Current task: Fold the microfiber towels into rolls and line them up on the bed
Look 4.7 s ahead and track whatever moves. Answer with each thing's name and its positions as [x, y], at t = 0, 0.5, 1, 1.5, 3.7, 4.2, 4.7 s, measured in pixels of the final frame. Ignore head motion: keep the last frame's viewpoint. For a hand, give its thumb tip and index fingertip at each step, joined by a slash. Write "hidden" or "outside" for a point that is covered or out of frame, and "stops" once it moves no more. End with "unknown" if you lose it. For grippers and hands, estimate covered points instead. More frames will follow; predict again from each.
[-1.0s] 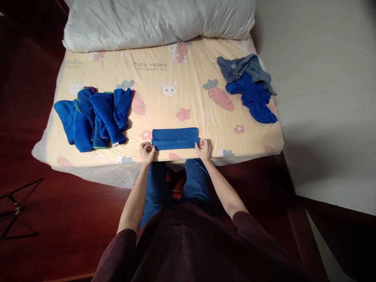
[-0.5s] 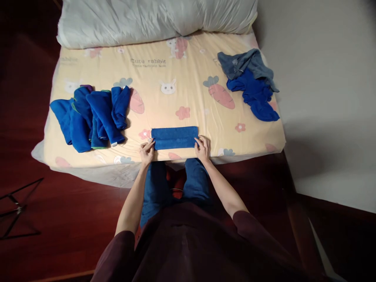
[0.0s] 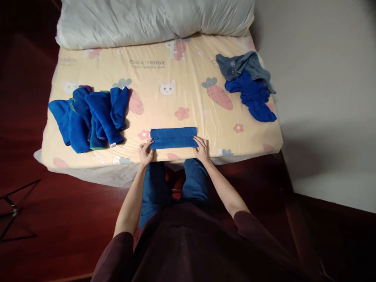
teal-blue microfiber towel: [174, 138] [174, 140] [173, 143] [171, 142] [157, 127] [126, 126] [126, 122]
left hand: [154, 147]/[154, 142] [151, 145]/[150, 145] [149, 143]/[150, 145] [149, 146]/[148, 145] [148, 128]/[146, 126] [112, 125]/[111, 119] [116, 122]/[88, 107]
right hand: [196, 147]/[193, 138] [197, 143]/[196, 143] [196, 140]/[196, 145] [193, 141]/[194, 144] [151, 147]/[155, 139] unknown

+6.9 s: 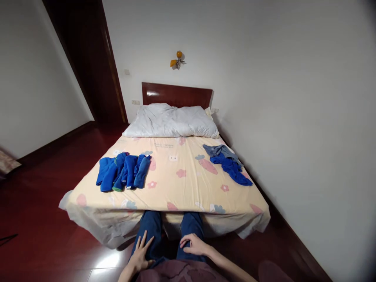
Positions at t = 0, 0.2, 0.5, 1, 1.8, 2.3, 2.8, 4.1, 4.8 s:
grey microfiber towel with white lettering: [221, 150] [221, 150] [221, 150] [221, 150] [221, 150] [214, 151] [197, 187] [171, 222] [156, 229]
left hand: [149, 264]/[153, 237] [151, 262]/[155, 238] [167, 221]/[170, 215] [182, 192]/[181, 194] [183, 193]/[183, 194] [182, 193]/[183, 194] [182, 199]/[182, 200] [147, 220]/[161, 212] [85, 222]/[99, 213]
right hand: [184, 251]/[179, 247] [186, 237]/[183, 238] [193, 234]/[189, 234] [192, 232]/[190, 231] [209, 158]/[212, 156] [203, 163]/[201, 163] [186, 203]/[184, 199] [188, 229]/[180, 220] [219, 253]/[217, 252]

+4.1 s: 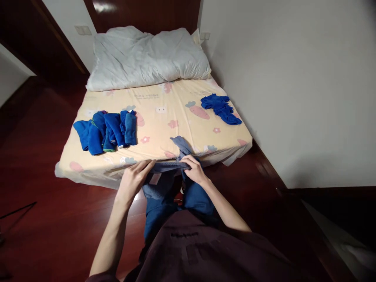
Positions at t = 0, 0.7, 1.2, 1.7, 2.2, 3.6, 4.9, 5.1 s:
grey microfiber towel with white lettering: [169, 167] [157, 175] [171, 173] [177, 151] [191, 144] [181, 134] [180, 138] [179, 138]
left hand: [145, 170]/[158, 161] [75, 188]/[88, 177] [76, 178]/[80, 173] [73, 148]/[79, 153] [110, 131]/[108, 131] [139, 152]/[140, 152] [148, 126]/[145, 129] [145, 122]/[141, 123]
right hand: [186, 168]/[178, 163] [212, 177]/[210, 177] [234, 153]/[240, 153] [257, 129]/[255, 127] [273, 119]/[273, 120] [228, 143]/[225, 144] [207, 118]/[210, 119] [210, 117]/[212, 118]

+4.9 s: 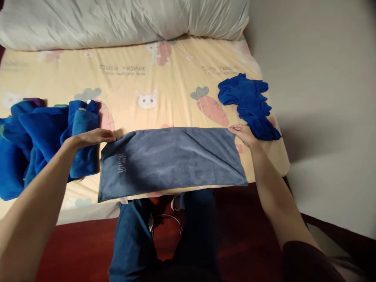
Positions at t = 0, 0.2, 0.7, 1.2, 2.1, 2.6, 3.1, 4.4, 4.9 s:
left hand: [116, 141]/[115, 141] [114, 128]/[108, 129] [144, 143]/[139, 130] [135, 138]/[126, 127] [118, 190]/[110, 177] [116, 193]/[110, 179] [124, 174]/[119, 161] [126, 166]/[121, 155] [127, 140]/[120, 130]
right hand: [226, 128]/[229, 129] [231, 124]/[233, 125] [190, 139]/[190, 125] [220, 131]/[224, 123] [243, 175]/[245, 170] [246, 174]/[250, 165] [223, 158]/[229, 149] [220, 154]/[225, 141] [220, 158]/[225, 148]

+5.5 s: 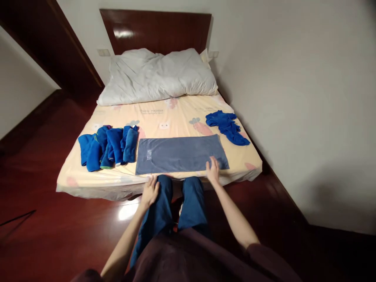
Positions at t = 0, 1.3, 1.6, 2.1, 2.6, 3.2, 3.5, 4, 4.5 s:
grey microfiber towel with white lettering: [181, 154] [181, 154] [181, 154] [182, 156] [182, 155] [183, 154] [185, 150] [199, 122] [190, 131]
left hand: [157, 183]/[155, 175] [169, 198]/[165, 184] [171, 185]/[170, 176] [178, 141]/[180, 139] [182, 139]/[182, 136] [182, 133]/[183, 131] [182, 124]/[183, 123] [170, 86]/[167, 84] [146, 90]/[144, 92]

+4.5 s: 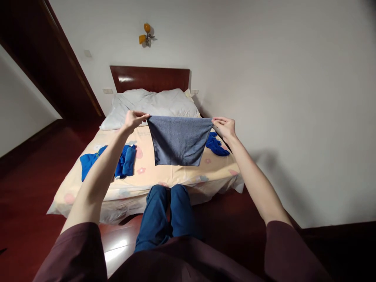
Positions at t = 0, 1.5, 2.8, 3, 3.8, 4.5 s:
grey microfiber towel with white lettering: [179, 140] [170, 149] [168, 164] [168, 166] [169, 170] [168, 166]
right hand: [210, 120]/[213, 120] [189, 131]/[193, 130] [187, 177]/[189, 175] [188, 178]/[190, 177] [181, 153]/[181, 154] [170, 158]/[170, 154]

